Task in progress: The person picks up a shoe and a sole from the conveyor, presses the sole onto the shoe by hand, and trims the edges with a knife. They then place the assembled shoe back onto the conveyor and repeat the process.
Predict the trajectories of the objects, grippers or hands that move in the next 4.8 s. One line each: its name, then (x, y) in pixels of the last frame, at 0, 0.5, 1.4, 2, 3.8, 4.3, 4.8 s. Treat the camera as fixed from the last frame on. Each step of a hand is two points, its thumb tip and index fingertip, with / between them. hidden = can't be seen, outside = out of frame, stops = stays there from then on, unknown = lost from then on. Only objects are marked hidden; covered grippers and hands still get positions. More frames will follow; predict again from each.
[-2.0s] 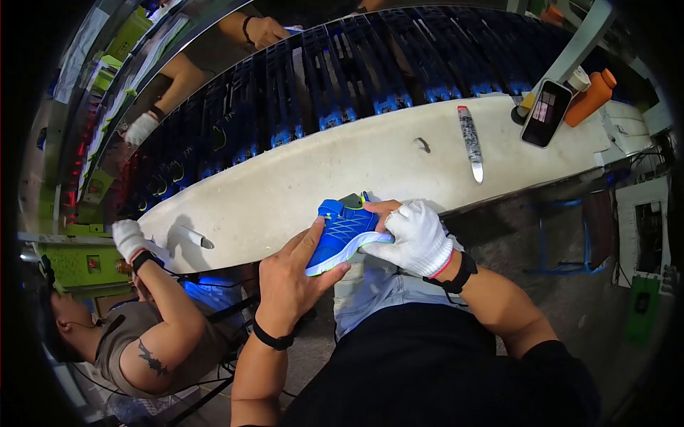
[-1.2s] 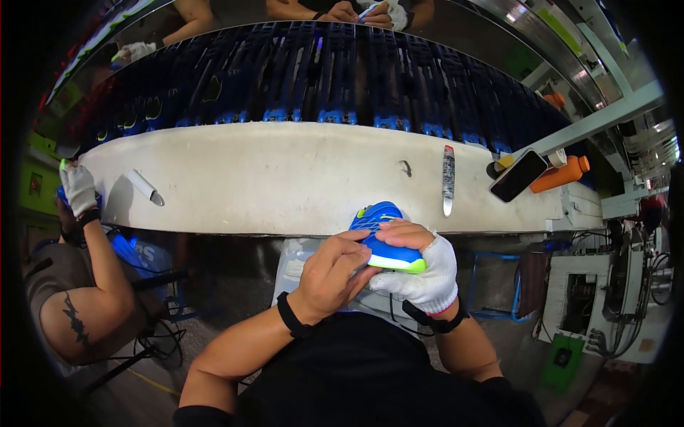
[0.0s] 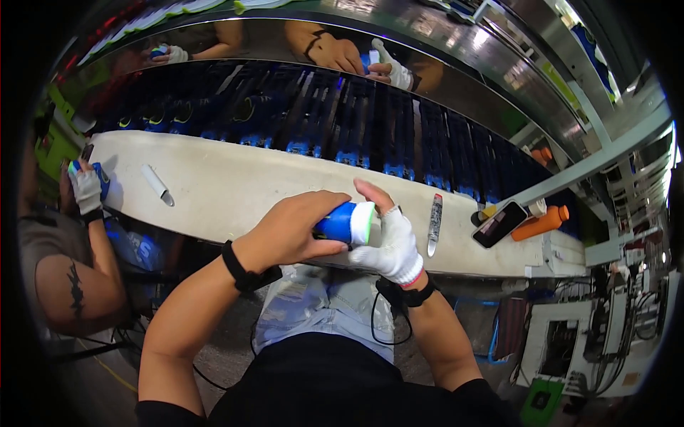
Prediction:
blue sneaker with white sole: (344, 223) (343, 199) (391, 242) (322, 262) outside hidden hidden
left hand: (338, 248)/(347, 200) (341, 221)/(327, 179) (371, 263)/(383, 226) (325, 296)/(323, 255) (320, 223)/(311, 229) (350, 208)/(345, 211) (343, 239)/(343, 229)
right hand: (352, 245)/(362, 190) (385, 173)/(367, 161) (394, 238)/(399, 195) (334, 285)/(354, 274) outside unknown

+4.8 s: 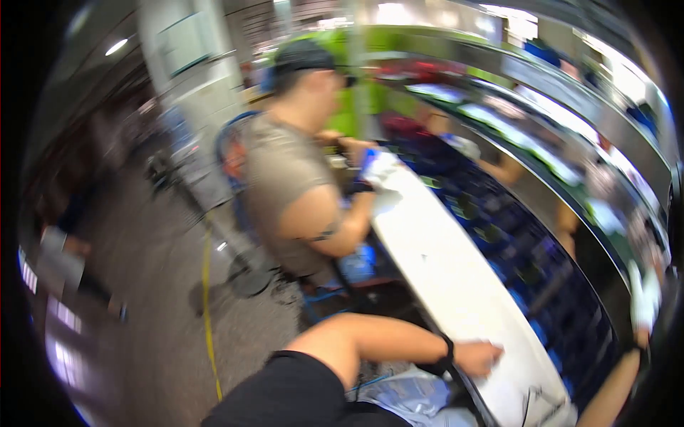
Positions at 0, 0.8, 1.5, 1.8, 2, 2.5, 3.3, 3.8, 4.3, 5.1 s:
blue shoe upper: hidden (550, 307) (508, 347) (518, 378) (560, 355) (576, 383) (573, 361) (543, 374) (533, 373) (566, 360)
white and lime sole: (573, 187) (573, 187) (609, 221) (612, 293) (575, 383) (501, 398) (495, 392) (471, 374) (462, 372) (504, 406)
left hand: (486, 363)/(491, 357) (540, 317)/(538, 298) (527, 364)/(540, 356) (512, 394)/(530, 391) (490, 377)/(511, 366) (493, 396)/(493, 383) (490, 391)/(488, 379) (472, 391)/(501, 348) (463, 377)/(486, 344) (479, 401)/(497, 390)
right hand: (629, 266)/(645, 255) (627, 260)/(633, 269) (603, 229)/(610, 229) (602, 318)/(613, 322) (557, 394)/(565, 392) (492, 405)/(504, 402) (488, 398)/(500, 401) (470, 390)/(483, 388) (470, 385)/(484, 389) (477, 411)/(516, 393)

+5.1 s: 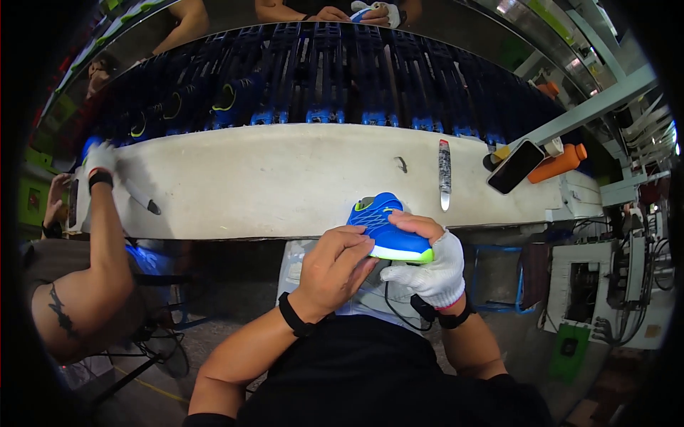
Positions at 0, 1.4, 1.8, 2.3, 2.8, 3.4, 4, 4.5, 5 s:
blue shoe upper: (387, 226) (325, 177) (349, 168) (396, 185) (386, 177) (369, 193) (307, 244) (297, 233) (385, 224)
white and lime sole: (400, 254) (356, 168) (370, 165) (413, 180) (408, 170) (388, 203) (308, 274) (303, 258) (391, 261)
blue shoe upper: (233, 97) (233, 97) (233, 97) (233, 97) (233, 97) (233, 97) (233, 97) (233, 97) (262, 88)
left hand: (372, 260)/(372, 241) (332, 208)/(318, 156) (352, 188)/(334, 140) (392, 213)/(378, 176) (382, 197)/(372, 152) (356, 239)/(361, 169) (309, 282)/(286, 245) (304, 275)/(270, 214) (282, 83)/(264, 55)
right hand: (379, 280)/(400, 223) (355, 153)/(346, 127) (388, 124)/(361, 119) (426, 163)/(405, 156) (426, 150)/(392, 139) (381, 216)/(397, 174) (316, 275)/(327, 206) (339, 213)/(324, 193) (357, 281)/(407, 222)

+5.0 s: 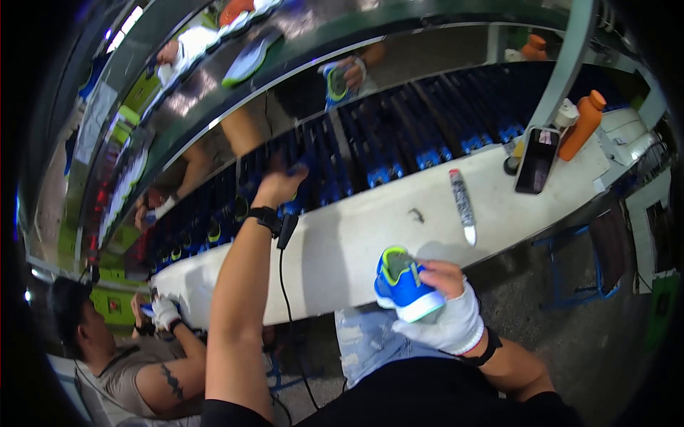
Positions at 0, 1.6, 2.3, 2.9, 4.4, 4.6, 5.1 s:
blue shoe upper: (292, 184) (367, 276) (402, 263) (418, 261) (373, 278) (370, 281) (437, 266)
white and lime sole: (250, 60) (265, 72) (466, 224) (429, 289) (380, 299) (376, 300) (451, 287)
left hand: (305, 174)/(281, 154) (379, 299)/(362, 276) (398, 291)/(404, 276) (418, 300)/(398, 296) (390, 313)/(367, 262) (380, 310)/(361, 276) (423, 298)/(418, 280)
right hand: (396, 331)/(419, 275) (257, 100)/(270, 82) (443, 252)/(463, 227) (424, 300)/(437, 283) (405, 302)/(413, 286) (402, 300)/(414, 286) (430, 324)/(432, 269)

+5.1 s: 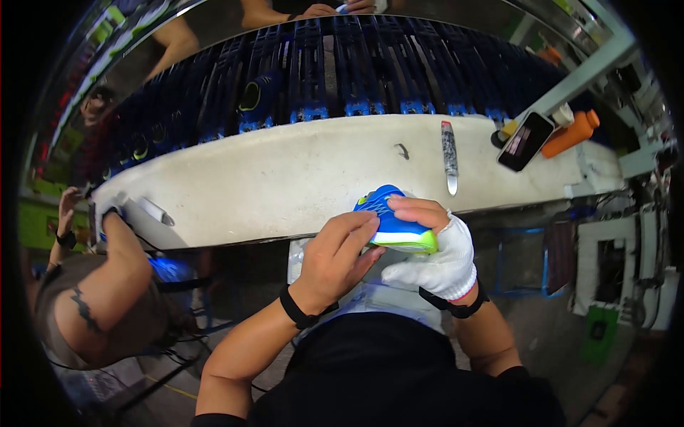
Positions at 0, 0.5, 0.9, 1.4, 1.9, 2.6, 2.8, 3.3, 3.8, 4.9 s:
blue shoe upper: (391, 217) (401, 224) (367, 219) (331, 175) (375, 159) (382, 212) (335, 228) (294, 246) (302, 247) (398, 202)
white and lime sole: (406, 242) (412, 256) (384, 244) (368, 161) (398, 146) (403, 216) (343, 266) (300, 276) (309, 273) (393, 227)
blue shoe upper: (258, 96) (258, 96) (258, 96) (258, 96) (258, 96) (258, 96) (258, 96) (258, 96) (258, 96) (296, 108)
left hand: (375, 248)/(375, 224) (383, 259)/(364, 240) (322, 242)/(324, 205) (324, 209)/(300, 158) (361, 194)/(331, 152) (352, 249)/(355, 186) (342, 302)/(326, 215) (302, 285)/(274, 244) (301, 290)/(276, 250) (300, 107)/(290, 86)
right hand: (382, 279)/(398, 213) (390, 279)/(405, 242) (435, 181)/(409, 189) (363, 146)/(346, 126) (386, 135)/(355, 121) (367, 225)/(370, 180) (339, 262)/(355, 235) (307, 273)/(308, 213) (346, 179)/(320, 183) (413, 231)/(453, 191)

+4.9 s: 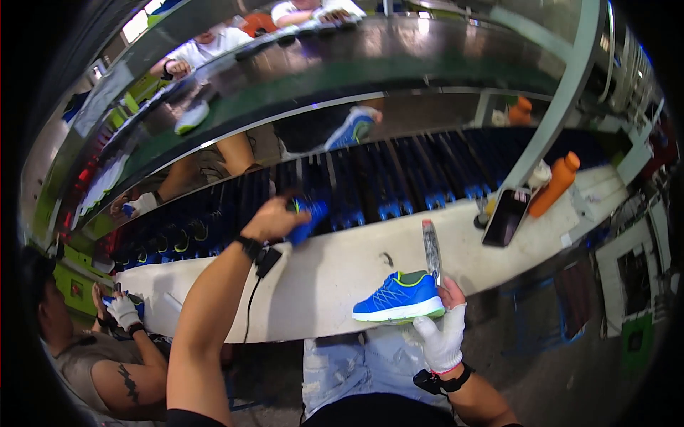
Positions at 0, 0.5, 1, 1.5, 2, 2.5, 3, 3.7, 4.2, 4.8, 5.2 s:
blue shoe upper: (402, 292) outside outside outside hidden hidden hidden hidden hidden hidden hidden
white and lime sole: (401, 314) outside outside outside hidden hidden hidden hidden hidden hidden hidden
blue shoe upper: (306, 218) (282, 296) (336, 315) (356, 317) (347, 320) (358, 324) (346, 323) (347, 329) (348, 330) (344, 335) (346, 341)
white and lime sole: (193, 115) (193, 115) (193, 115) (203, 107) (224, 112) (402, 298) (388, 360) (353, 368) (346, 366) stops
left hand: (309, 217)/(298, 196) (302, 309)/(300, 275) (348, 322)/(349, 308) (369, 327)/(370, 314) (351, 330)/(346, 321) (369, 342)/(372, 339) (356, 343)/(346, 337) (343, 368)/(331, 356) (352, 375)/(331, 361) (352, 376)/(324, 364) (346, 374)/(324, 368)

